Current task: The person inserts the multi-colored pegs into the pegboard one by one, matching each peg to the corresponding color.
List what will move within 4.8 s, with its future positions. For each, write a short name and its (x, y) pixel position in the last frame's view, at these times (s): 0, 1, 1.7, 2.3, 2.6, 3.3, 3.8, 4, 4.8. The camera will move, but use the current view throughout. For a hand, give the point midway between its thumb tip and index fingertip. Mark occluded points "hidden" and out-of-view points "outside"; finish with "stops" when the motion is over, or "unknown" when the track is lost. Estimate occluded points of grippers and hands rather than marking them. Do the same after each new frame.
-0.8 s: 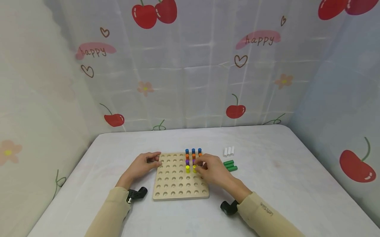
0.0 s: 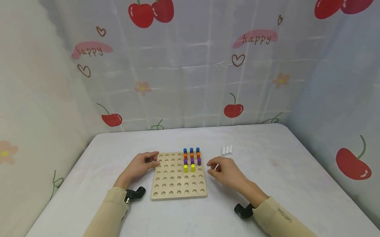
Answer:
yellow peg: hidden (229, 183) (230, 183) (229, 179) (224, 173) (207, 167) (201, 167) stops
right hand: (209, 170) (223, 172) (227, 178) (226, 176) (221, 169) (207, 164) (200, 165) stops

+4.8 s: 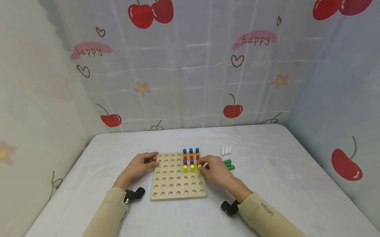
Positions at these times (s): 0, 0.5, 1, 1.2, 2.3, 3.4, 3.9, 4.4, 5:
green peg: (231, 168) (231, 168) (231, 168) (231, 168) (231, 168) (231, 169) (228, 169) (223, 169) (211, 172)
right hand: (199, 167) (203, 165) (219, 164) (224, 163) (234, 167) (235, 169) (231, 169) (223, 168) (212, 171)

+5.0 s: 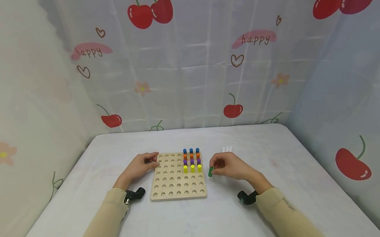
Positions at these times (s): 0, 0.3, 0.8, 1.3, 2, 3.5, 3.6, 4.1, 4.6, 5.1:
green peg: (211, 172) (203, 175) (192, 175) (187, 174) stops
right hand: (212, 171) (204, 174) (194, 174) (188, 175) (187, 176) (201, 173) (204, 172) (216, 168) (225, 164) (229, 167)

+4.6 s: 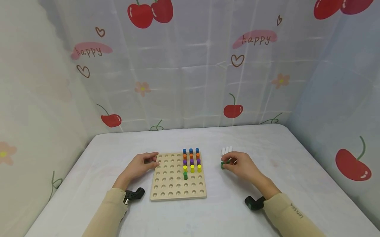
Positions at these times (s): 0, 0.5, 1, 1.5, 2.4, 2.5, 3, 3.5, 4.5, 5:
green peg: (223, 167) (223, 167) (227, 167) (226, 168) (219, 168) (217, 169) (208, 171) (198, 173) (193, 175) (193, 175)
right hand: (225, 164) (229, 167) (230, 168) (230, 170) (220, 168) (217, 168) (211, 172) (200, 173) (195, 176) (196, 176)

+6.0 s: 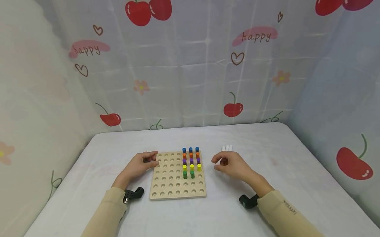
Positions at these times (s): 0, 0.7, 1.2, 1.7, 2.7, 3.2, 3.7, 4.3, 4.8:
green peg: (227, 161) (227, 161) (226, 161) (226, 161) (225, 160) (221, 162) (212, 166) (202, 170) (200, 173)
right hand: (216, 165) (228, 160) (231, 160) (231, 161) (230, 159) (223, 160) (213, 163) (205, 168) (202, 172)

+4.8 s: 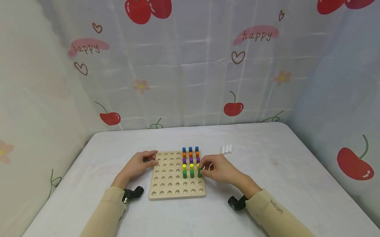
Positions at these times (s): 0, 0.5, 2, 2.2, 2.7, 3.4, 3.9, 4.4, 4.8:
right hand: (202, 172) (201, 174) (223, 147) (225, 144) (233, 143) (232, 145) (232, 146) (234, 147) (236, 144)

